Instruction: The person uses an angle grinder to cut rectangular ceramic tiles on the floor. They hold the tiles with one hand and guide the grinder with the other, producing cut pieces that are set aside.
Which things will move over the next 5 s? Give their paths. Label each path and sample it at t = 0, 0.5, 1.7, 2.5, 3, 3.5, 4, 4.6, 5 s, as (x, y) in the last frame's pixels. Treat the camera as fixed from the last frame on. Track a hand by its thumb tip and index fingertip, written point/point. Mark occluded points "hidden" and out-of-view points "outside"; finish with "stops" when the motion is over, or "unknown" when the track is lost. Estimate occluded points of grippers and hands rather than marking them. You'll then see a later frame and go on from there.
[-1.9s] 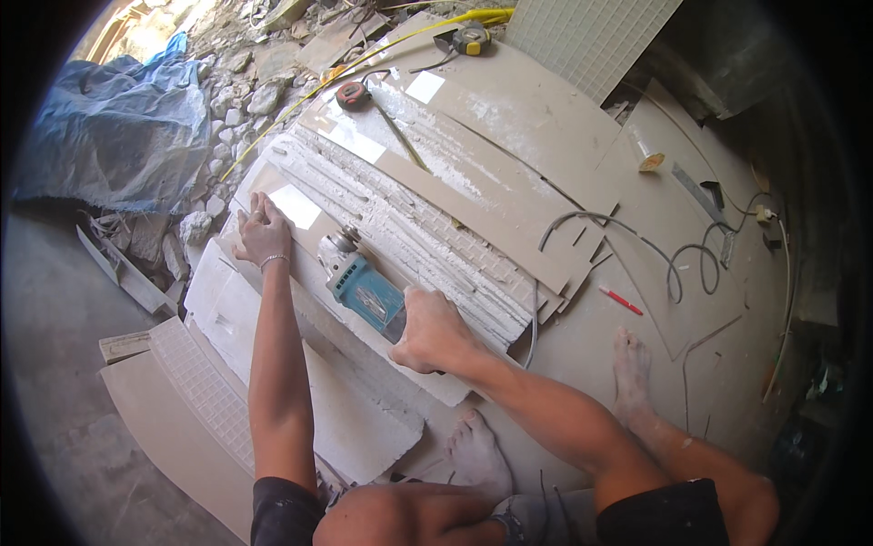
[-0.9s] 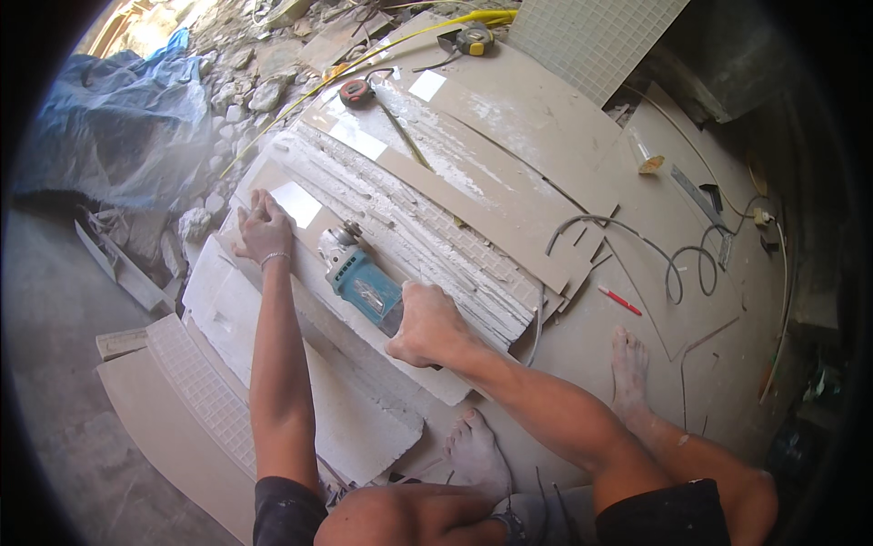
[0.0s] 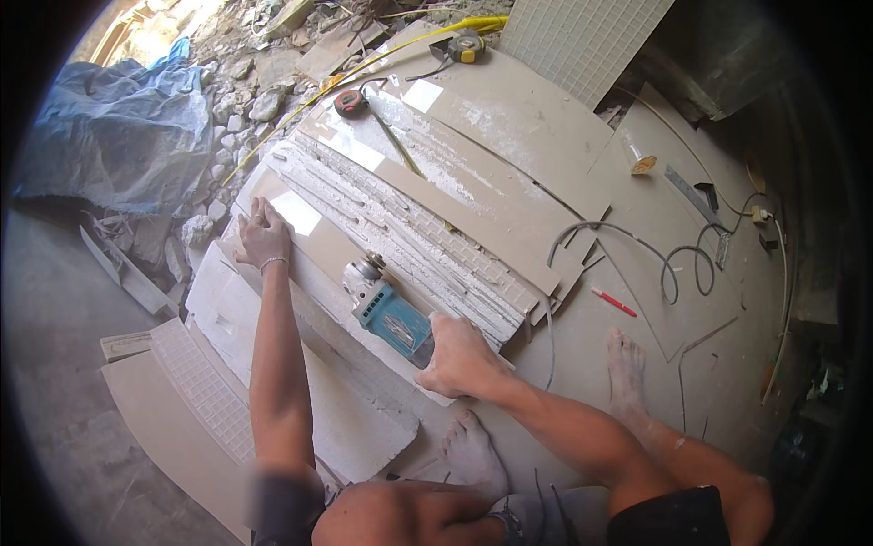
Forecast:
teal angle grinder: (390, 315) (378, 306) (399, 326) (402, 327) (394, 319) (416, 338) (414, 336) (412, 336) (427, 349)
right hand: (427, 372)/(442, 342) (416, 361)/(431, 332) (442, 378)/(449, 349) (441, 379)/(451, 350) (429, 372)/(441, 340) (447, 390)/(461, 358) (448, 387)/(461, 357) (448, 387)/(459, 356) (460, 397)/(471, 367)

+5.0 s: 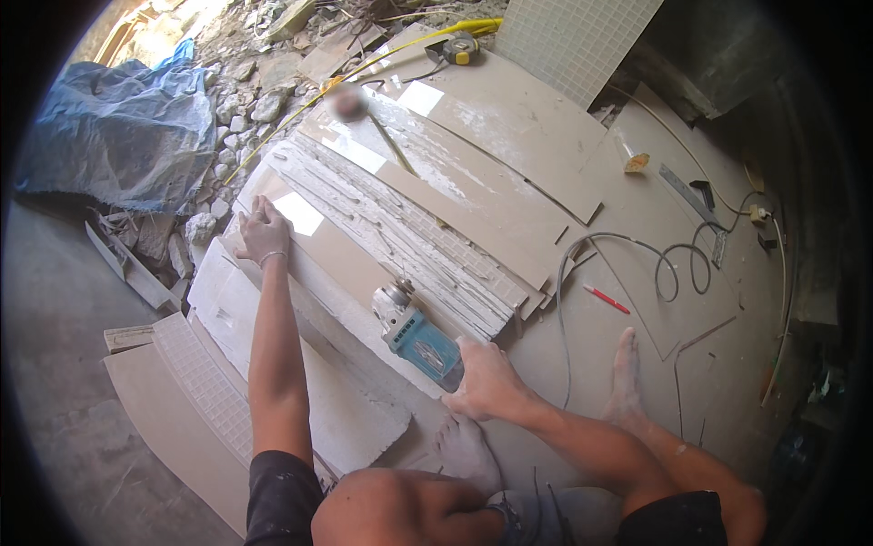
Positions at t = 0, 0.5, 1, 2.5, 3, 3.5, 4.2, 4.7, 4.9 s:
teal angle grinder: (420, 343) (435, 354) (423, 344) (439, 356) (427, 345) (432, 348) (456, 367) (447, 359) (446, 355)
left hand: (268, 204)/(261, 196) (268, 203)/(261, 196) (267, 203)/(260, 196) (314, 244)/(292, 231) unknown
right hand: (452, 390)/(464, 361) (465, 401)/(477, 371) (456, 391)/(465, 362) (468, 401)/(479, 369) (457, 390)/(469, 361) (460, 396)/(474, 365) (478, 413)/(492, 382) (469, 406)/(483, 374) (468, 402)/(480, 368)

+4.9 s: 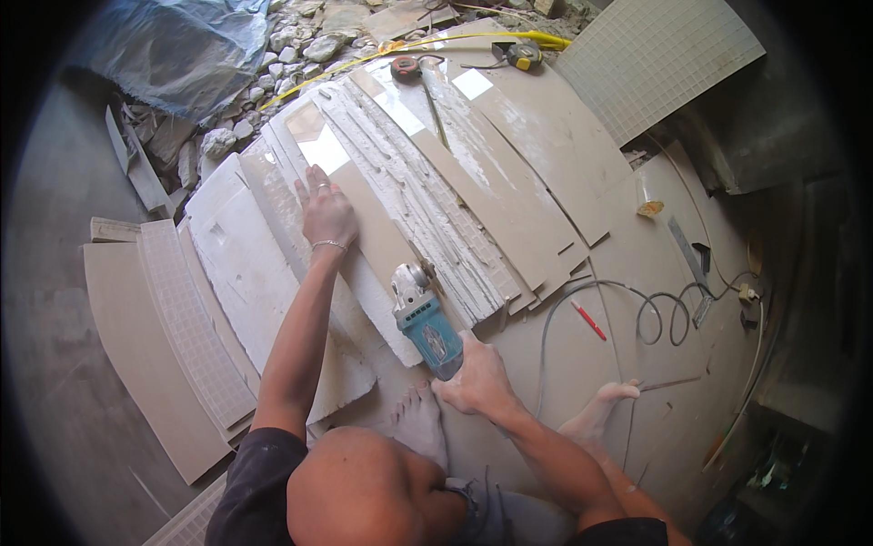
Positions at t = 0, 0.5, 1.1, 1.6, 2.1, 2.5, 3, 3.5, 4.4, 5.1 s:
teal angle grinder: (428, 328) (437, 324) (533, 281) (505, 283) (402, 253) (383, 266) (384, 264) (385, 269) (375, 257) (379, 257)
long beige tile strip: (371, 221) (371, 221) (364, 219) (346, 188) stops
left hand: (333, 186)/(314, 168) (336, 195)/(313, 178) (460, 366)/(458, 356) (423, 301)/(416, 287) (328, 204)/(311, 184) (332, 200)/(320, 177) stops
right hand: (438, 379)/(456, 350) (442, 377)/(458, 348) (510, 345)/(525, 322) (489, 351)/(502, 324) (412, 315)/(427, 289) (401, 324)/(421, 295) (400, 323)/(421, 298) (401, 328)/(423, 299) (394, 317)/(413, 293) (402, 321)/(417, 297)

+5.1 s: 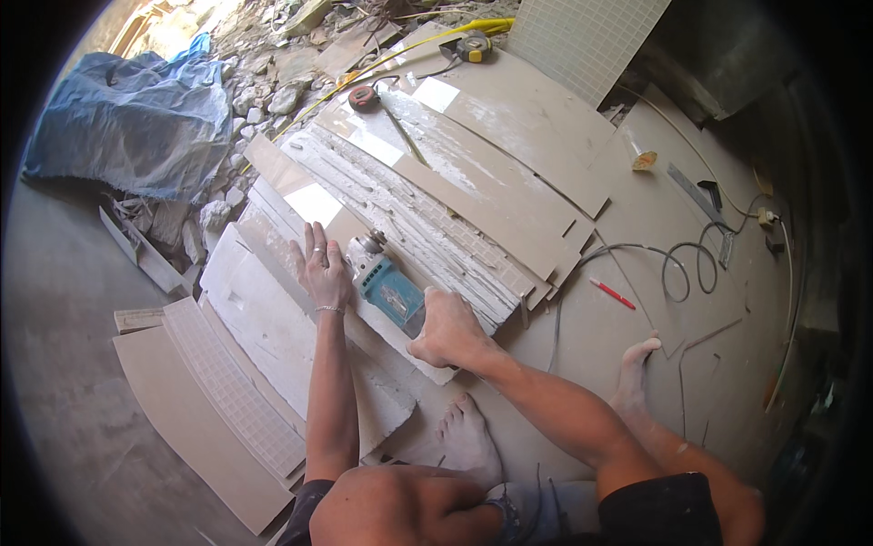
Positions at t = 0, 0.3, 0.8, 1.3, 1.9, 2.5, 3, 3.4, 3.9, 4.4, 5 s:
teal angle grinder: (387, 287) (394, 293) (397, 295) (390, 288) (406, 305) (398, 295) (411, 309) (409, 307) (422, 318) (435, 329) (441, 334)
right hand: (423, 342)/(434, 315) (424, 349)/(440, 320) (431, 350)/(444, 323) (423, 343)/(438, 317) (445, 359)/(454, 332) (438, 350)/(447, 324) (447, 364)/(460, 336) (448, 361)/(458, 333) (454, 370)/(468, 340) (468, 381)/(478, 350) (472, 387)/(483, 356)

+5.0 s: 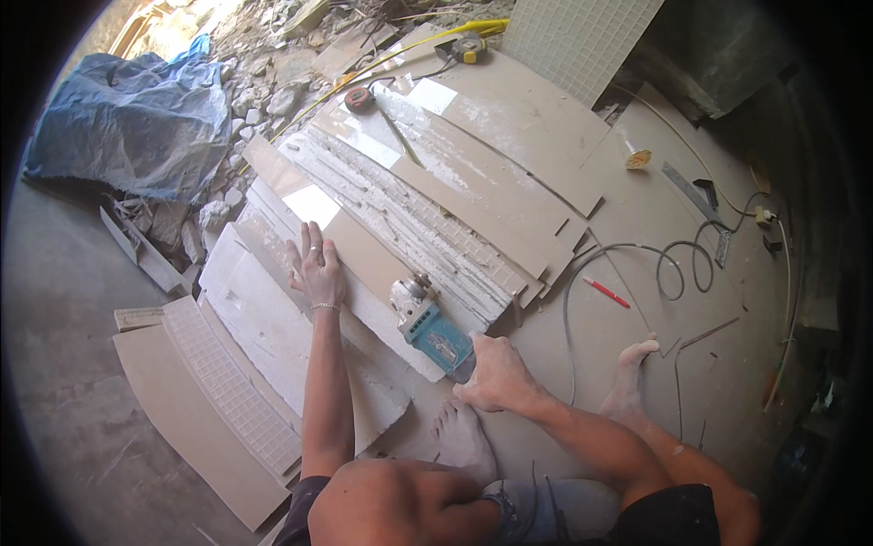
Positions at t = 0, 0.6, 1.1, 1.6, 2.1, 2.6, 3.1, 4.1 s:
teal angle grinder: (434, 332) (437, 335) (432, 328) (428, 331) (447, 313) (487, 228) (459, 239) (456, 248)
long beige tile strip: (338, 229) (338, 229) (338, 229) (338, 229) (338, 229) (324, 220) (315, 226) (308, 231)
left hand: (327, 240)/(312, 223) (328, 240)/(311, 223) (325, 241)/(309, 222) (322, 240)/(308, 223) (345, 277)/(314, 263) (412, 318)/(372, 290) (399, 315)/(349, 304) (382, 319)/(347, 321)
right hand: (465, 384)/(476, 354) (466, 383)/(478, 355) (464, 381)/(475, 350) (461, 384)/(472, 353) (464, 366)/(475, 333) (494, 305)/(501, 280) (475, 310)/(477, 282) (471, 315)/(479, 291)

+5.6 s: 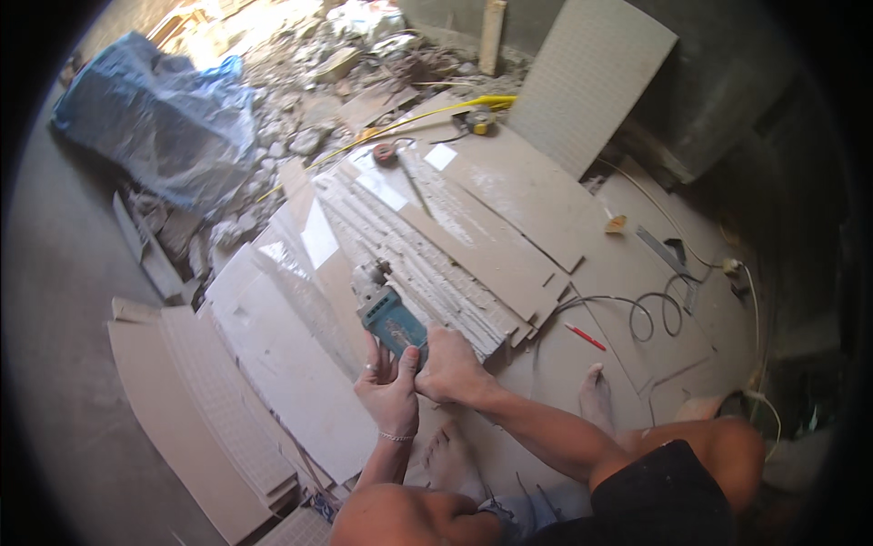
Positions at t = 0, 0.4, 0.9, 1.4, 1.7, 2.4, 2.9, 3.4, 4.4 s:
teal angle grinder: (390, 318) (442, 295) (576, 344) (595, 386) (588, 379) (595, 372) (597, 373) stops
long beige tile strip: (327, 259) (327, 259) (327, 259) (327, 259) (325, 270) (331, 268) (335, 252) (314, 236) (340, 301)
left hand: (413, 349)/(375, 325) (478, 309)/(476, 312) (588, 388)/(584, 377) (370, 333)/(345, 319) (375, 325)/(342, 328) (380, 323)/(353, 324) (367, 278)/(353, 289) (305, 242)/(317, 247) (376, 321)/(366, 321)
right hand: (415, 365)/(432, 343) (476, 350)/(489, 319) (583, 399)/(593, 370) (590, 423)/(609, 398) (582, 414)/(601, 390) (588, 405)/(608, 386) (586, 406)/(609, 385) (586, 409)/(612, 386) (652, 387)/(702, 336)

